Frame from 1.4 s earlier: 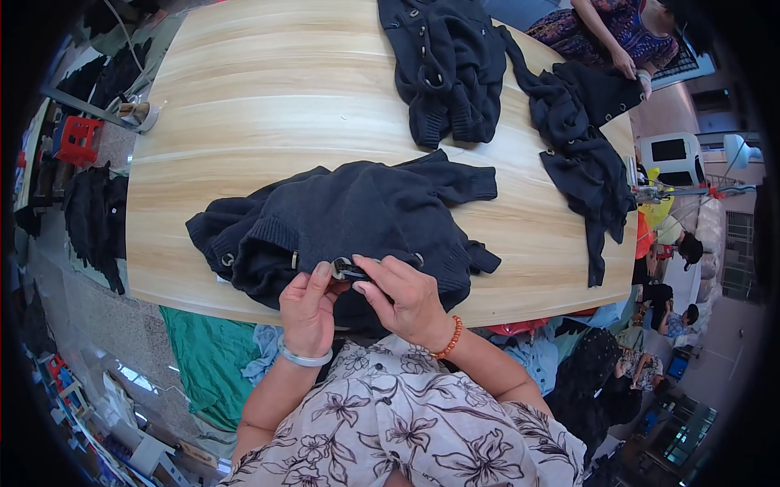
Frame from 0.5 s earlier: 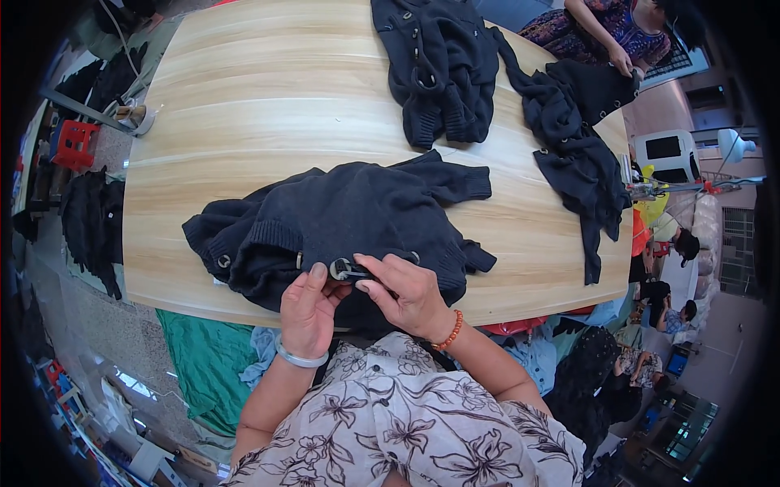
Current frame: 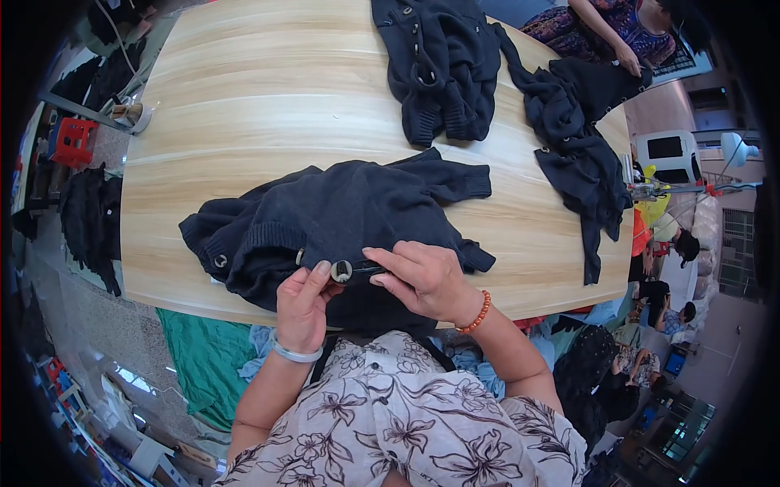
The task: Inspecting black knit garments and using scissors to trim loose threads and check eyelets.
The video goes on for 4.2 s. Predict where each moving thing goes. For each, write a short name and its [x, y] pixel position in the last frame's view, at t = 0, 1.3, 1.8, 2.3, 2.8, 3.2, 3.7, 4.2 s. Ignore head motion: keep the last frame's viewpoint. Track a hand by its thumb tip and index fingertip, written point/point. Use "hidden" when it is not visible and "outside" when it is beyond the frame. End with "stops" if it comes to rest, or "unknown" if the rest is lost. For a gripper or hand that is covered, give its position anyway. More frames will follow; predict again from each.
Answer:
small thread snips: [375, 269] [362, 270] [372, 256] [358, 262] [346, 282] [346, 279] [363, 273] [398, 273]
left hand: [320, 266]/[329, 264] [326, 262]/[339, 267] [325, 257]/[339, 262] [315, 259]/[330, 264] [307, 266]/[319, 276] [305, 274]/[320, 288] [325, 279]/[317, 257] [306, 281]/[310, 255]
right hand: [379, 278]/[371, 248] [369, 277]/[358, 258] [373, 262]/[368, 240] [341, 272]/[341, 240] [354, 277]/[326, 256] [341, 276]/[328, 258] [339, 271]/[338, 271] [377, 275]/[378, 271]

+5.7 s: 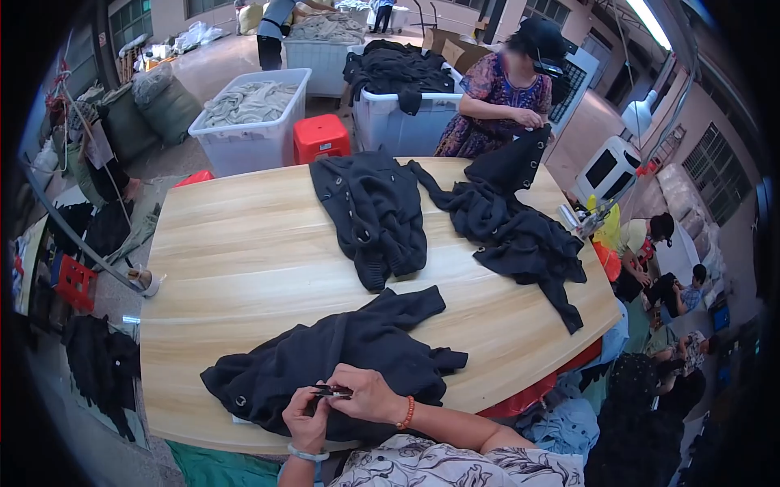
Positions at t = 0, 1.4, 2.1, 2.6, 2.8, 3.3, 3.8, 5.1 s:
left hand: [327, 400]/[320, 393] [333, 402]/[326, 384] [331, 400]/[324, 382] [331, 400]/[324, 384] [332, 401]/[324, 385] [330, 403]/[322, 388] [332, 401]/[325, 388] [293, 403]/[283, 388]
right hand: [331, 397]/[332, 387] [349, 403]/[346, 387] [346, 404]/[347, 385] [346, 405]/[347, 390] [345, 407]/[347, 391] [343, 409]/[346, 395] [344, 407]/[345, 396] [327, 403]/[323, 380]

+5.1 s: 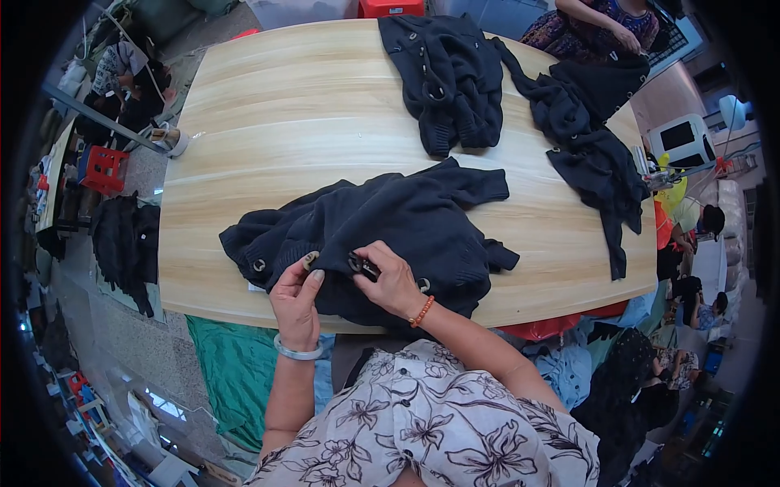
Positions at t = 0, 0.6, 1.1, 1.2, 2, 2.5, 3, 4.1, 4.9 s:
black knit cardigan with buttons: [370, 235] [368, 239] [370, 232] [370, 233] [350, 241] [345, 245] [369, 241] [370, 236] [373, 235]
small thread snips: [368, 268] [383, 278] [385, 282] [384, 287] [390, 279] [371, 296] [380, 306] [395, 280] [402, 274]
left hand: [319, 273]/[310, 253] [344, 280]/[358, 281] [350, 272]/[361, 268] [352, 278]/[361, 270] [367, 285]/[367, 268] [364, 287]/[360, 263] [362, 285]/[363, 263] [371, 282]/[371, 263] [371, 282]/[372, 262]
right hand: [358, 276]/[360, 249] [378, 283]/[375, 265] [376, 283]/[368, 260] [384, 284]/[370, 265] [382, 280]/[376, 271] [387, 291]/[376, 275] [388, 295]/[381, 279] [399, 292]/[405, 272] [401, 284]/[410, 272]

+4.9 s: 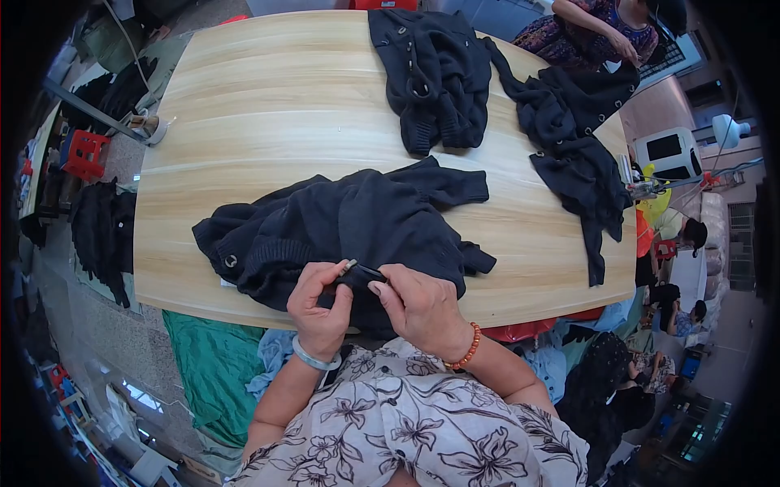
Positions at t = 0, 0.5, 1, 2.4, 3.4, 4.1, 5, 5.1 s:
small thread snips: [375, 278] [376, 276] [379, 275] [361, 285] [365, 284] [367, 285] [394, 274] [395, 280]
right hand: [374, 288]/[383, 276] [380, 283]/[385, 275] [356, 289]/[361, 276] [356, 288]/[356, 273] [369, 298]/[372, 275] [368, 297]/[372, 280] [377, 285]/[389, 272] [373, 286]/[386, 269]

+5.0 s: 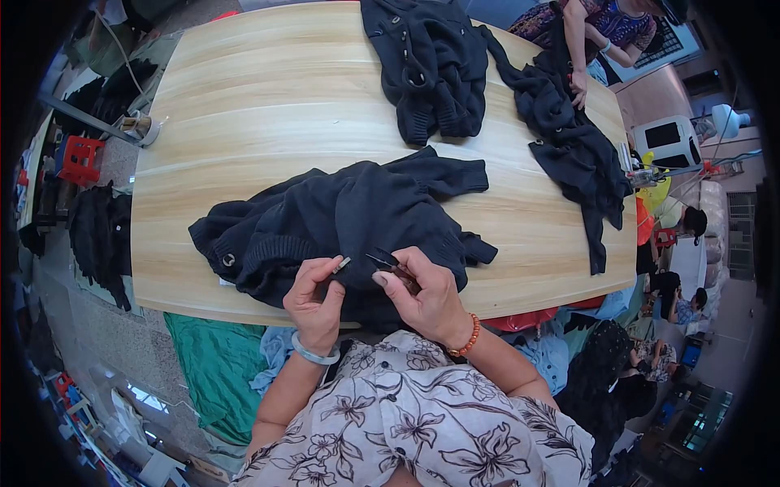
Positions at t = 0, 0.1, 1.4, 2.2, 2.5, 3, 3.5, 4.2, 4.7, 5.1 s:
black knit cardigan with buttons: [345, 228] [345, 228] [346, 235] [365, 236] [364, 238] [392, 236] [382, 235] [365, 233] [354, 237] [357, 235]
small thread snips: [394, 269] [395, 275] [371, 281] [391, 284] [383, 293] [365, 288] [396, 265] [391, 289] [407, 279] [397, 279]
left hand: [343, 280]/[339, 259] [344, 280]/[340, 260] [324, 281]/[330, 282] [351, 279]/[352, 286] [343, 281]/[355, 276] [329, 276]/[335, 271] [359, 280]/[352, 276] [358, 272]/[367, 256] [359, 275]/[360, 261] [367, 280]/[366, 264]
right hand: [377, 280]/[388, 266] [373, 281]/[386, 264] [377, 283]/[368, 264] [379, 291]/[370, 264] [383, 289]/[365, 273] [366, 284]/[356, 274] [380, 268]/[379, 262] [390, 278]/[389, 268] [404, 292]/[401, 257] [401, 290]/[402, 265]

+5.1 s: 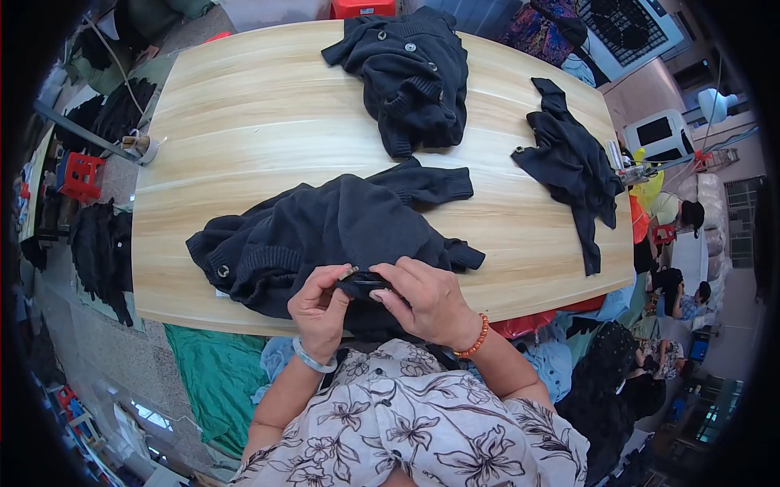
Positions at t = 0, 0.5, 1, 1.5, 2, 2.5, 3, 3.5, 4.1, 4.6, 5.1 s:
black knit cardigan with buttons: [338, 242] [339, 242] [342, 241] [344, 240] [343, 240] [342, 240] [341, 240] [345, 240] [364, 227] [415, 246] [357, 237]
small thread snips: [375, 282] [376, 284] [375, 280] [377, 278] [376, 277] [378, 276] [408, 274] [387, 303] [348, 270] [359, 266] [397, 276]
left hand: [349, 285]/[347, 270] [353, 286]/[352, 269] [353, 284]/[352, 266] [358, 283]/[357, 266] [358, 284]/[358, 266] [359, 283]/[360, 266] [354, 282]/[358, 266] [351, 279]/[352, 261] [333, 270]/[332, 261] [338, 256]/[342, 246] [351, 265]/[352, 250]
right hand: [380, 294]/[379, 269] [381, 297]/[380, 273] [378, 291]/[380, 274] [381, 288]/[385, 272] [382, 286]/[384, 269] [383, 285]/[387, 266] [388, 283]/[396, 266] [373, 314]/[372, 304] [355, 269]/[359, 259] [361, 267]/[375, 260] [388, 285]/[395, 266]

